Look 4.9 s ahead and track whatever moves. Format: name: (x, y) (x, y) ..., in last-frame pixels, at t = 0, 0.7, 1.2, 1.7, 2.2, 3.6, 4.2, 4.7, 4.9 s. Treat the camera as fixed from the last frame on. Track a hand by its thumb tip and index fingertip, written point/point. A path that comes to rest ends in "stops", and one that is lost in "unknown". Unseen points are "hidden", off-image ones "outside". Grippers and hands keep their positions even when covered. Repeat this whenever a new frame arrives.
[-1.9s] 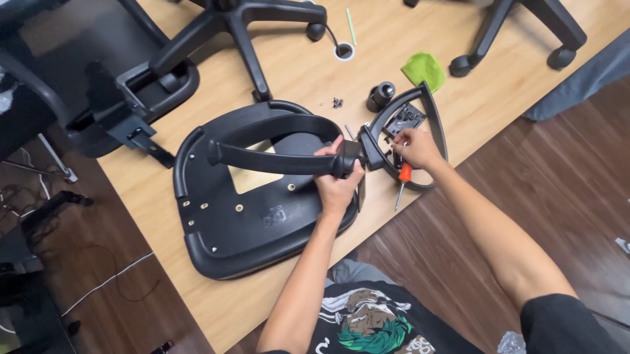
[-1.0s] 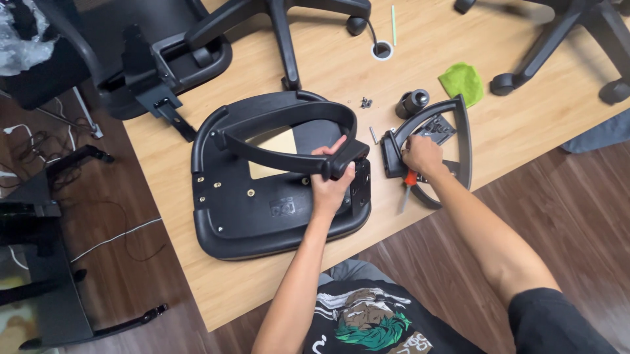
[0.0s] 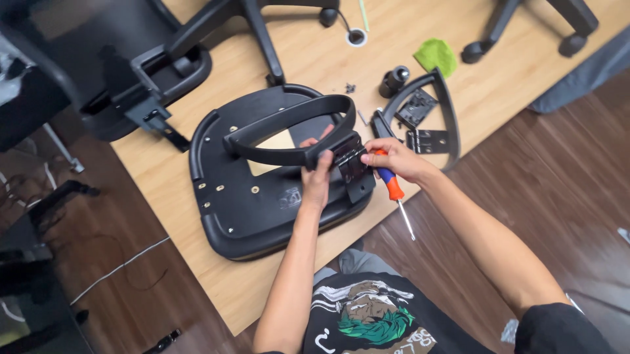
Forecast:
orange and blue screwdriver: (394, 189) (452, 159) (433, 158) (431, 161) (445, 126) (458, 191) (464, 184) (416, 138) (378, 128)
black loop armrest: (297, 136) (315, 131) (318, 130) (321, 129) (368, 109) (438, 108) (434, 106) (447, 109) (447, 109)
black metal hinge bracket: (354, 169) (422, 144) (411, 146) (411, 146) (444, 132) stops
left hand: (328, 151)/(318, 140) (340, 166)/(338, 161) (334, 167)/(343, 163) (341, 166)/(347, 163) (359, 158)/(358, 150) (385, 107)/(386, 94) (383, 104)/(378, 95) (370, 109)/(372, 108) (362, 131)/(363, 134)
right hand: (363, 159)/(363, 160) (425, 135)/(423, 131) (409, 142)/(406, 137) (412, 142)/(417, 137) (435, 78)/(431, 98) (454, 157)/(464, 168) (454, 148)/(465, 167) (411, 95)/(417, 113) (382, 85)/(384, 103)

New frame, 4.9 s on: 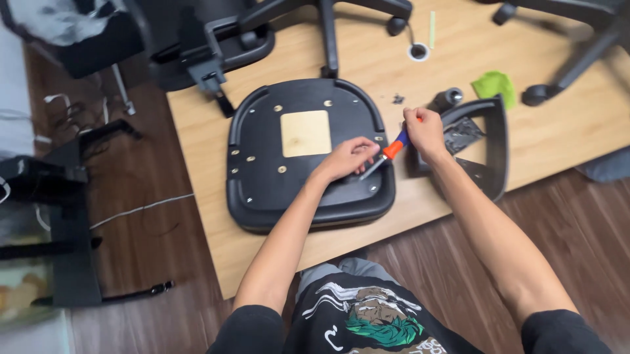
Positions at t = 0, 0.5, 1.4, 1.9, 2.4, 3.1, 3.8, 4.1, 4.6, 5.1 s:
orange and blue screwdriver: (393, 149) (364, 148) (377, 94) (369, 97) (370, 101) (369, 99) (362, 103) (364, 99) stops
left hand: (375, 149)/(376, 152) (352, 164)/(356, 160) (358, 123)/(350, 112) (357, 119)/(356, 114) stops
right hand: (406, 108)/(405, 126) (369, 130)/(378, 123) (380, 83)/(396, 79) (368, 88)/(385, 85) (365, 84)/(385, 86) (369, 79)/(387, 86) (355, 81)/(371, 85) (358, 85)/(369, 78) (371, 98)/(361, 86) (364, 83)/(371, 72)

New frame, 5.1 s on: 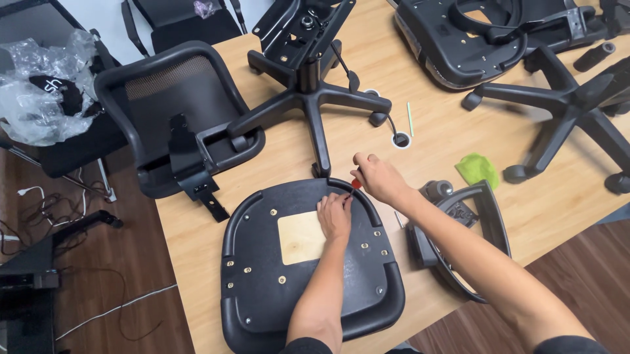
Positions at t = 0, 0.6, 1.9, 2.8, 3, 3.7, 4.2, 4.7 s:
right hand: (352, 173)/(358, 162) (353, 173)/(368, 163) (359, 176)/(364, 161) (353, 178)/(360, 164) (356, 170)/(371, 172) (352, 177)/(356, 165) (353, 181)/(356, 172) (367, 169)/(383, 171)

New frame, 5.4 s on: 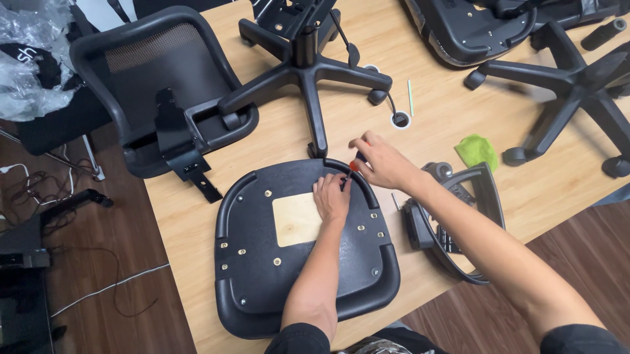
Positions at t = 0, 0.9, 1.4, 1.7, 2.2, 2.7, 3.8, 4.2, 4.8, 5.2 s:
orange and blue screwdriver: (354, 165) (359, 167) (354, 169) (352, 171) (355, 165) (362, 164) (353, 167) (356, 167) (360, 164) (365, 156)
right hand: (355, 163)/(352, 148) (355, 146)/(371, 152) (365, 174)/(355, 162) (348, 157)/(365, 158) (367, 165)/(358, 159) (365, 142)/(379, 146) (351, 168)/(348, 150) (362, 166)/(351, 155) (366, 161)/(361, 148) (373, 152)/(368, 136)

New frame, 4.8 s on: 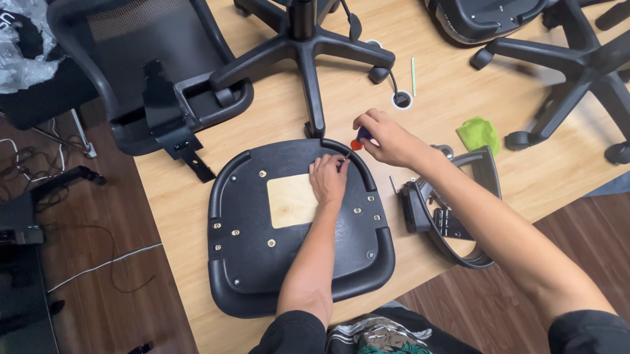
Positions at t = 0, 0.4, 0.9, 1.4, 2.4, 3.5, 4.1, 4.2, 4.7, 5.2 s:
orange and blue screwdriver: (356, 145) (361, 136) (396, 108) (399, 113) (321, 130) (262, 173) (257, 176) stops
small silver screw: (345, 159) (349, 156) (374, 121) hidden hidden (359, 149) stops
left hand: (347, 162)/(342, 159) (349, 156)/(344, 155) (369, 130)/(366, 125) (361, 134)/(357, 130) (301, 144)/(302, 138) (269, 183)/(268, 175) stops
right hand: (363, 142)/(358, 128) (371, 132)/(365, 116) (406, 109)/(410, 94) (409, 110)/(412, 98) (333, 121)/(337, 104) (266, 169)/(266, 151) (258, 174)/(260, 157) (256, 175)/(258, 159) (248, 164)/(270, 157) (250, 169)/(255, 154)

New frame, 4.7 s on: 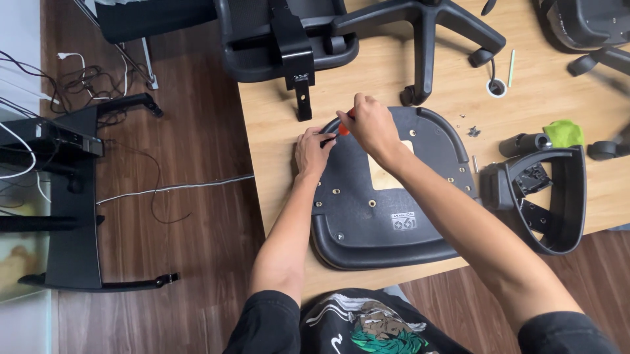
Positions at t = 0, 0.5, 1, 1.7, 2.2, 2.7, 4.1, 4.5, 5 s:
right hand: (338, 113)/(360, 111) (335, 119)/(345, 106) (334, 118)/(341, 100) (331, 118)/(346, 98) (350, 135)/(339, 123) (343, 119)/(348, 108) (343, 123)/(338, 113) (343, 110)/(356, 109) (348, 108)/(367, 109)

